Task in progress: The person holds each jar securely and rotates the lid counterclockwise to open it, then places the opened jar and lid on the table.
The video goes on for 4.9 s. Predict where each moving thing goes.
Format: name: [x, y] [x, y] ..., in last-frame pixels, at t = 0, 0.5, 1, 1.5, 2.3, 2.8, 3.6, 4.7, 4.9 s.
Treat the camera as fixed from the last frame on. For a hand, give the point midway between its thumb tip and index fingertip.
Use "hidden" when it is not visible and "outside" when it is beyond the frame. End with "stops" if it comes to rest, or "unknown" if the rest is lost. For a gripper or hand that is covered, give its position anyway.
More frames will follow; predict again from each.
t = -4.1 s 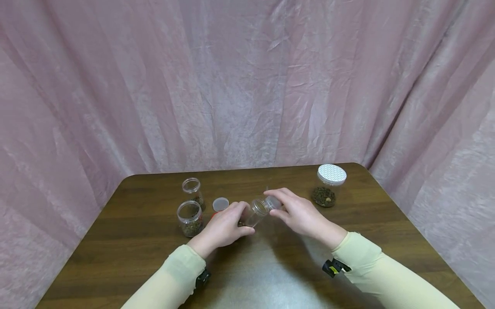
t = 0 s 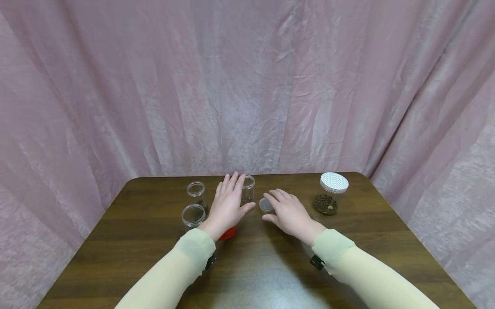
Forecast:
large clear jar with dried leaves: [328, 198] [328, 198] [328, 198] [328, 198] [328, 198] [325, 199] [322, 201] [298, 215] [295, 218]
white patterned lid: [334, 181] [334, 181] [334, 181] [334, 181] [334, 181] [334, 180] [328, 182] [302, 195] [298, 197]
left hand: [248, 189] [252, 199] [260, 207] [265, 212] stops
right hand: [262, 205] [268, 207] [284, 207] [300, 198] [315, 193] [322, 191] [318, 194] [297, 210] [294, 212]

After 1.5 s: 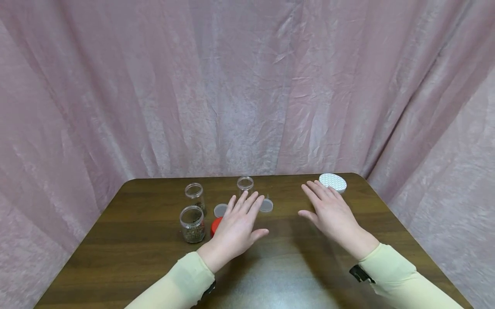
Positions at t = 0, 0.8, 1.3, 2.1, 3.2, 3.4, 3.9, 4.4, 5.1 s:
large clear jar with dried leaves: [327, 199] [327, 199] [324, 200] [321, 201] [297, 216] [294, 219] [285, 224] [278, 227] [268, 235]
white patterned lid: [333, 182] [333, 182] [332, 181] [327, 183] [300, 196] [297, 198] [288, 204] [281, 206] [268, 215]
right hand: [298, 199] [313, 194] [321, 192] [317, 195] [296, 211] [293, 213] [285, 220] [278, 224] [269, 232]

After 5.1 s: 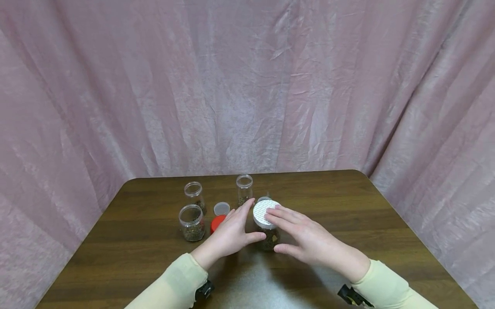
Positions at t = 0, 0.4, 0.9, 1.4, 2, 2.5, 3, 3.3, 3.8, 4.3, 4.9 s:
large clear jar with dried leaves: [267, 233] [268, 234] [266, 234] [266, 234] [261, 232] [259, 231] [257, 230] stops

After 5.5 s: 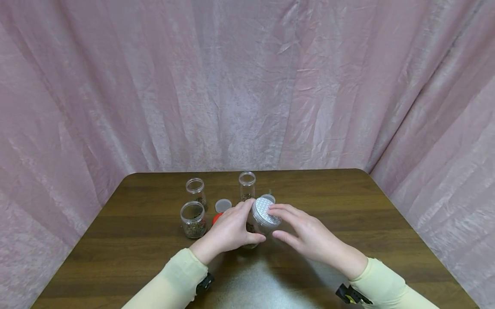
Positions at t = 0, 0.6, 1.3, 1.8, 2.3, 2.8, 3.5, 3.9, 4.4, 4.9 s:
right hand: [268, 222] [269, 222] [266, 213] [264, 211] [264, 211] [264, 213] [264, 215] [262, 210] [263, 214] [265, 218]

